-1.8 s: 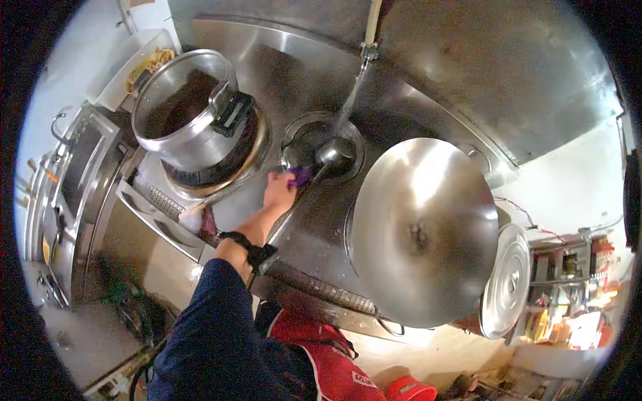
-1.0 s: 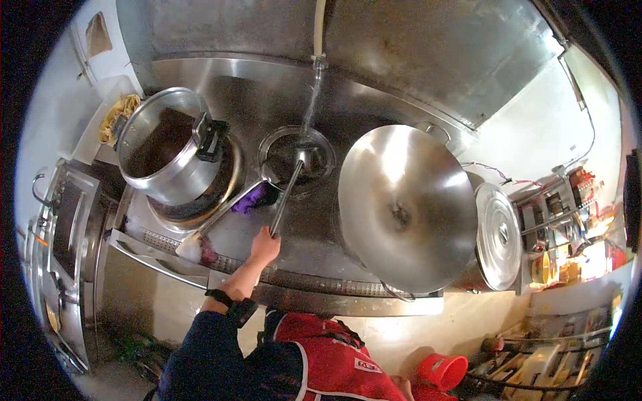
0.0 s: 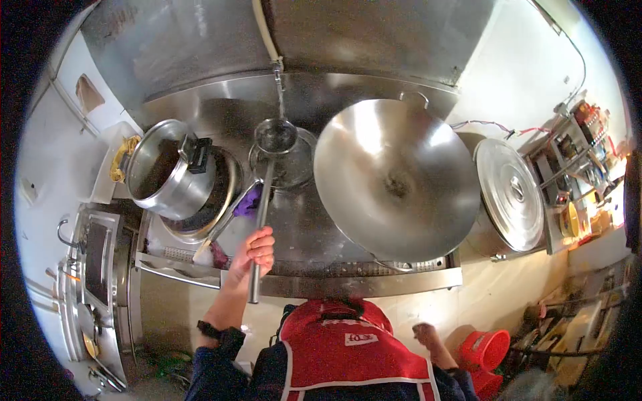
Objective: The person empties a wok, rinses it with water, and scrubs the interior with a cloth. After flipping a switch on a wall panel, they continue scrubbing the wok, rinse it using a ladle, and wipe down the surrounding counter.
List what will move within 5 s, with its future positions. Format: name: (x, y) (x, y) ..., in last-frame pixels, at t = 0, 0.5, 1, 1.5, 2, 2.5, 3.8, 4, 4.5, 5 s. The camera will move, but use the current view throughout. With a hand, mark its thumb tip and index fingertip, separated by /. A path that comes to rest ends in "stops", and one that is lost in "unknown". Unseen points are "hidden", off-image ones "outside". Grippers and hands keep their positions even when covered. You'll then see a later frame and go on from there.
long-handled steel ladle: (265, 196) (338, 196) (371, 202) (370, 189) (354, 171) (291, 210) (281, 206) stops
maroon scouring pad: (220, 256) (220, 256) (220, 256) (220, 256) (220, 256) (220, 256) (320, 173) (385, 186) (428, 177) (409, 158)
left hand: (263, 229)/(258, 237) (332, 246)/(330, 252) (369, 242)/(367, 249) (375, 251)/(370, 251) (329, 249)/(318, 243) (298, 230)/(302, 236) (312, 174)/(308, 161) (366, 185)/(357, 165) (424, 196)/(423, 181) (415, 184)/(408, 167)
right hand: (411, 331)/(412, 331) (427, 311)/(427, 312) (436, 324)/(435, 327) (436, 329)/(434, 331) (436, 313)/(435, 314) (424, 351)/(427, 351) (423, 324)/(424, 324) (438, 307)/(439, 303) (485, 266)/(485, 262) (495, 245)/(494, 240)

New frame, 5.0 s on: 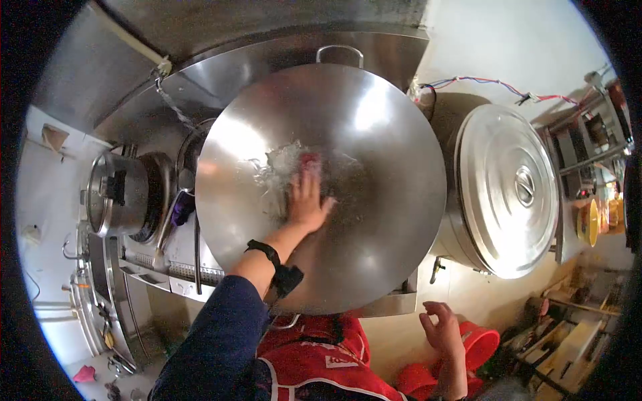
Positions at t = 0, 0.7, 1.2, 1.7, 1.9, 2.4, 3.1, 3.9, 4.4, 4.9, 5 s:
maroon scouring pad: (310, 164) (321, 160) (286, 239) (273, 180) (283, 268) (326, 272) (387, 234) (320, 277) (321, 281) (304, 218) (299, 203)
left hand: (327, 198)/(316, 173) (265, 255)/(260, 235) (263, 270)/(260, 254) (278, 308)/(275, 296) (285, 334)/(273, 327) (278, 319)/(272, 310) (301, 322)/(287, 312) (310, 334)/(297, 326) (312, 333)/(298, 323) (294, 324)/(278, 314) (289, 324)/(274, 315)
right hand: (422, 317)/(426, 305) (309, 182)/(317, 157) (299, 264)/(286, 241) (276, 191)/(280, 171) (290, 291)/(285, 268) (339, 290)/(329, 283) (379, 256)/(382, 247) (308, 291)/(313, 283) (314, 290)/(318, 287) (304, 233)/(301, 217) (303, 224)/(301, 203)

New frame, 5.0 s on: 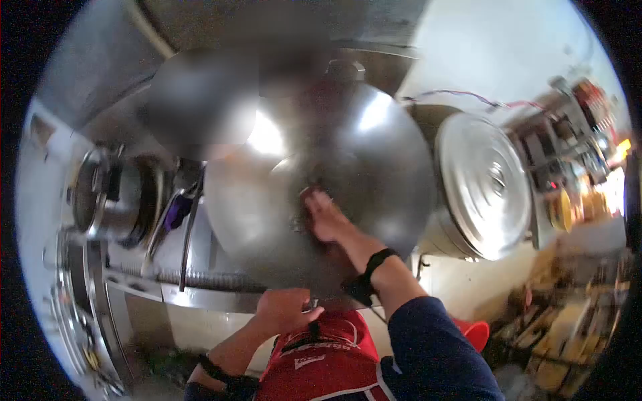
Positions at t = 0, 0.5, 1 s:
maroon scouring pad: (311, 196) (324, 229) (228, 160)
left hand: (320, 311)/(300, 305) (313, 320)/(296, 314) (310, 323)/(300, 312)
right hand: (315, 217)/(310, 198) (331, 235)/(325, 234) (234, 182)/(226, 158)

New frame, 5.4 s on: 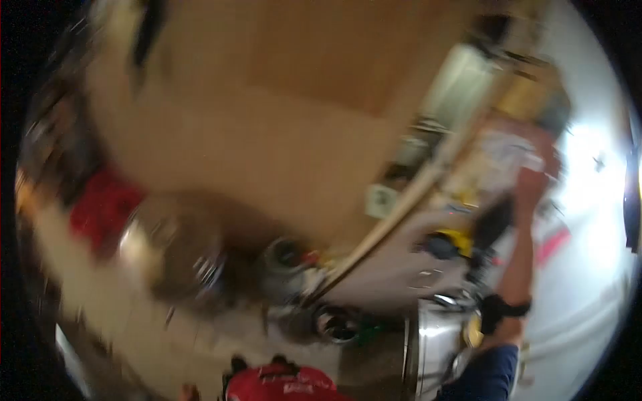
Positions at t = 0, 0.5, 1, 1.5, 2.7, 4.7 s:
left hand: (192, 385)/(195, 386) outside outside unknown
right hand: (524, 162)/(537, 146) (349, 313)/(353, 297) (232, 355)/(235, 347) (60, 320)/(60, 319) unknown

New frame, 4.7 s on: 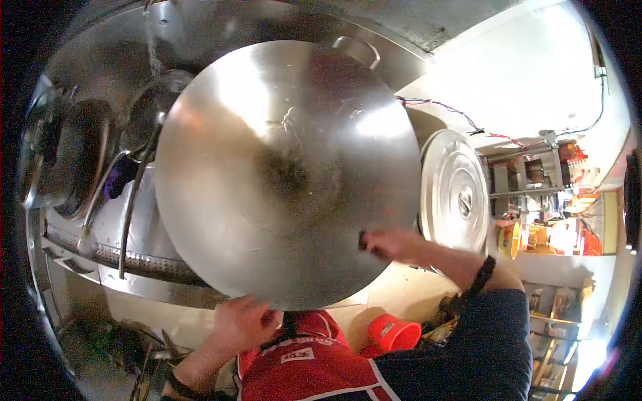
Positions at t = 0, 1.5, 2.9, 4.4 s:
maroon scouring pad: (366, 241) (299, 195) (252, 321) (305, 49)
left hand: (280, 316)/(268, 313) (279, 324)/(263, 323) (265, 342)/(254, 345) (285, 329)/(273, 332)
right hand: (373, 249)/(367, 245) (304, 213)/(296, 192) (278, 322)/(264, 313) (311, 78)/(293, 72)

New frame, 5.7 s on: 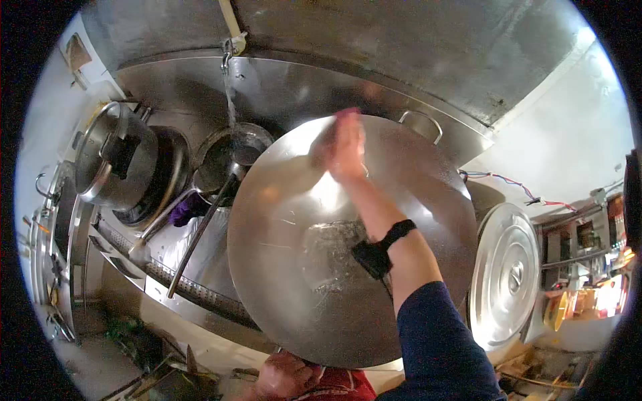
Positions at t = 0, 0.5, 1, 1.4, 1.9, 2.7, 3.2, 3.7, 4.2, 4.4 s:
maroon scouring pad: (347, 117) (274, 148) (436, 263) (299, 254) (402, 200) (353, 224) (351, 235) (356, 227) (357, 242) (362, 222)
left hand: (324, 370)/(313, 368) (323, 374)/(313, 373) (323, 365)/(306, 368) (317, 370)/(300, 376) (317, 372)/(299, 378) (321, 374)/(304, 380) (318, 372)/(300, 379) (314, 369)/(299, 375) stops
right hand: (335, 143)/(345, 120) (283, 185)/(276, 158) (443, 288)/(434, 267) (296, 286)/(302, 258) (386, 227)/(399, 199) (340, 258)/(352, 229) (342, 264)/(353, 238) (349, 253)/(357, 229) (356, 261)/(356, 236) (358, 250)/(359, 224)

